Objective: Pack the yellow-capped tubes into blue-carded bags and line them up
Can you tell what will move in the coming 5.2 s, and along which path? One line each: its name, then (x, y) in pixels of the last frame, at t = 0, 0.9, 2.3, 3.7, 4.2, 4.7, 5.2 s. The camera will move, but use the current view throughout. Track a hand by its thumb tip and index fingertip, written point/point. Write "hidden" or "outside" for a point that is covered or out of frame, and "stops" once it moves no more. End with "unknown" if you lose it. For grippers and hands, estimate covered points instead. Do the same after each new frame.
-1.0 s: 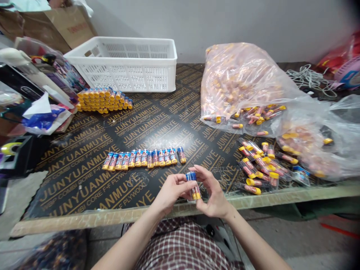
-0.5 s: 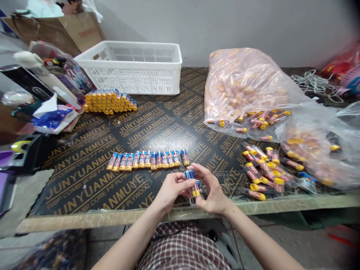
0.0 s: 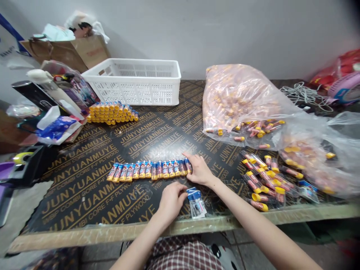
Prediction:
yellow-capped tube: hidden (232, 165) (194, 190) (115, 172) (114, 172) (119, 173) (119, 173)
blue-topped clear sleeve: (190, 193) (194, 192) (186, 183) (115, 169) (114, 169) (119, 171) (119, 171)
yellow-capped tube: hidden hidden (227, 163) (218, 151) (217, 163) (217, 169) (217, 177)
left hand: (188, 193)/(190, 191) (192, 195)/(190, 197) (183, 175)/(183, 179) (121, 165)/(116, 170) (119, 162)/(111, 165) (195, 196)/(190, 194) (192, 196)/(189, 194)
right hand: (190, 172)/(183, 153) (231, 167)/(233, 164) (206, 203)/(198, 190) (216, 151)/(216, 144) (217, 166)/(215, 155) (215, 171)/(215, 165) (217, 179)/(213, 172)

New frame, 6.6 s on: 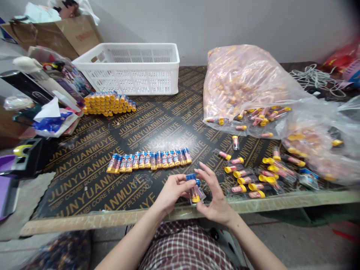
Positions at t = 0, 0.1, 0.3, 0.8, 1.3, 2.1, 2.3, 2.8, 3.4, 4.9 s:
yellow-capped tube: (194, 193) (196, 194) (197, 195) (188, 191) (119, 162) stops
blue-topped clear sleeve: (192, 185) (194, 186) (195, 188) (187, 187) (120, 159) stops
yellow-capped tube: (223, 155) (223, 155) (223, 155) (223, 155) (222, 154) (213, 156) (212, 165) (209, 177) (201, 178) (194, 194)
blue-topped clear sleeve: hidden hidden hidden hidden hidden (193, 186) (193, 185) (191, 179) (181, 169) (192, 188)
left hand: (197, 183)/(197, 182) (198, 184)/(199, 184) (200, 188)/(200, 187) (192, 182)/(191, 183) (124, 159)/(120, 158) (191, 183)/(186, 182) (191, 184)/(188, 186) (189, 176)/(182, 176) (177, 164)/(177, 167) (199, 185)/(195, 186)
right hand: (200, 199)/(198, 172) (201, 201)/(197, 172) (201, 204)/(197, 175) (197, 197)/(197, 168) (217, 156)/(220, 146) (216, 160)/(212, 153) (216, 169)/(211, 161) (214, 183)/(211, 176) (208, 190)/(206, 179) (198, 202)/(197, 172)

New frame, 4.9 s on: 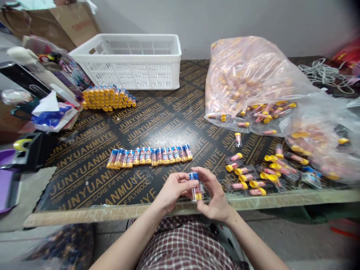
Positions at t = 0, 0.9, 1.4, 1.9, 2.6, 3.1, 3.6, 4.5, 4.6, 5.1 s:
yellow-capped tube: (196, 191) (130, 153) (126, 158) (126, 158) (126, 158) (126, 158) (126, 158) hidden hidden hidden
blue-topped clear sleeve: (195, 184) (130, 151) (127, 156) (127, 156) (127, 156) (127, 156) (127, 156) hidden hidden hidden
yellow-capped tube: (236, 157) (238, 158) (216, 163) (213, 164) (200, 172) (194, 184) (199, 190) (127, 156) (129, 155) (133, 157)
blue-topped clear sleeve: hidden hidden (195, 181) (192, 175) (181, 165) (188, 174) (197, 184) (128, 153) (130, 153) (134, 155)
yellow-capped tube: (232, 167) (232, 167) (232, 167) (232, 167) (232, 167) (232, 167) (232, 167) (232, 167) (232, 167) (227, 171)
left hand: (202, 182)/(198, 183) (141, 151)/(136, 146) (192, 179)/(191, 182) (190, 171)/(184, 172) (176, 157)/(175, 161) (195, 174)/(190, 166) (202, 182)/(201, 181) (138, 152)/(131, 153) (138, 153)/(130, 150) (194, 182)/(190, 180)
right hand: (200, 199)/(200, 169) (233, 163)/(232, 152) (215, 164)/(211, 160) (220, 173)/(217, 166) (209, 187)/(205, 176) (202, 188)/(201, 171) (203, 198)/(200, 170) (211, 178)/(220, 155) (214, 176)/(222, 155) (221, 171)/(226, 161)

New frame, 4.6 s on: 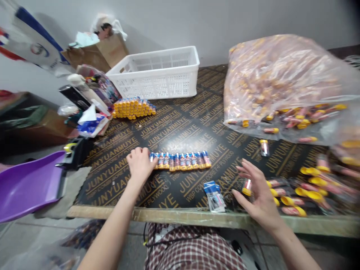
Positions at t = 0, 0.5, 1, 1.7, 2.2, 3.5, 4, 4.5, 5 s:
yellow-capped tube: (247, 187) (249, 182) (246, 186) (222, 181) (211, 185) (219, 202) (153, 161) (157, 161) (157, 161)
blue-topped clear sleeve: hidden (213, 191) (213, 192) (198, 172) (202, 178) (218, 195) (154, 158) (158, 159) (158, 159)
yellow-capped tube: (264, 148) (264, 148) (264, 148) (264, 148) (264, 148) (264, 148) (263, 145) (249, 156) (241, 174)
left hand: (155, 158)/(148, 155) (212, 191)/(207, 189) (207, 188)/(207, 190) (196, 169)/(193, 170) (194, 166)/(196, 171) (224, 198)/(220, 196) (166, 158)/(163, 155) (176, 163)/(174, 162) (207, 187)/(206, 190)
right hand: (235, 187)/(243, 164) (242, 182)/(247, 171) (239, 183)/(240, 178) (230, 195)/(227, 184) (223, 199)/(217, 187) (221, 211)/(223, 179) (243, 158)/(252, 142) (250, 162)/(244, 152) (238, 178)/(232, 165)

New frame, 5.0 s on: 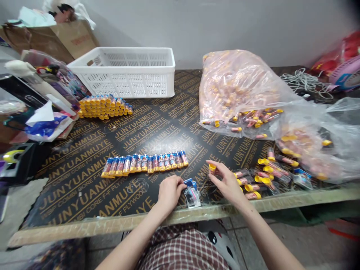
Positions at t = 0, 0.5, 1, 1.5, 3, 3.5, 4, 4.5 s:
yellow-capped tube: (213, 169) (203, 176) (196, 179) (186, 184) (147, 163) (145, 162) (140, 163) (140, 163)
blue-topped clear sleeve: (190, 188) (188, 185) (176, 171) (178, 177) (148, 161) (146, 159) (140, 161) (140, 161)
yellow-capped tube: (240, 174) (240, 174) (240, 174) (240, 174) (240, 174) (235, 176) (232, 171) (205, 177)
blue-topped clear sleeve: hidden hidden hidden hidden hidden hidden (189, 187) (185, 181)
left hand: (184, 185)/(184, 188) (184, 182)/(180, 183) (175, 169)/(173, 171) (174, 167)/(175, 170) (160, 163)/(157, 162) (154, 160)/(150, 158) (187, 186)/(187, 188) (182, 180)/(176, 177)
right hand: (211, 173)/(206, 162) (209, 182)/(206, 176) (206, 193)/(203, 183) (199, 196)/(192, 187) (199, 195)/(204, 168) (224, 176)/(222, 166) (227, 171)/(226, 170) (212, 182)/(211, 175)

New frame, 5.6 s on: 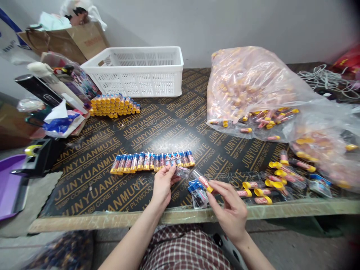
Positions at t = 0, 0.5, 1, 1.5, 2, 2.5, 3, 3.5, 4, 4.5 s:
yellow-capped tube: (203, 181) (193, 187) (200, 200) (201, 200) (151, 160) stops
blue-topped clear sleeve: (182, 173) (186, 179) (198, 192) (200, 193) (153, 158) stops
yellow-capped tube: (251, 184) (251, 184) (251, 184) (251, 184) (251, 184) (250, 186) (241, 173) (212, 176) (206, 180) (194, 184)
blue-topped clear sleeve: hidden hidden hidden hidden hidden hidden (197, 189) (193, 181) (185, 172) (184, 174)
left hand: (178, 166)/(176, 170) (179, 166)/(178, 171) (203, 190)/(201, 188) (206, 194)/(203, 192) (166, 162)/(160, 157) (174, 164)/(170, 165) (192, 188)/(191, 191) (191, 180)/(183, 178) (181, 166)/(180, 170) (187, 169)/(184, 167)
right hand: (211, 194)/(209, 185) (204, 199)/(199, 189) (205, 206)/(204, 177) (205, 209)/(203, 179) (206, 194)/(213, 169) (248, 185)/(240, 175) (237, 175)/(231, 161) (221, 186)/(215, 177) (214, 192)/(209, 181) (207, 196)/(198, 186)

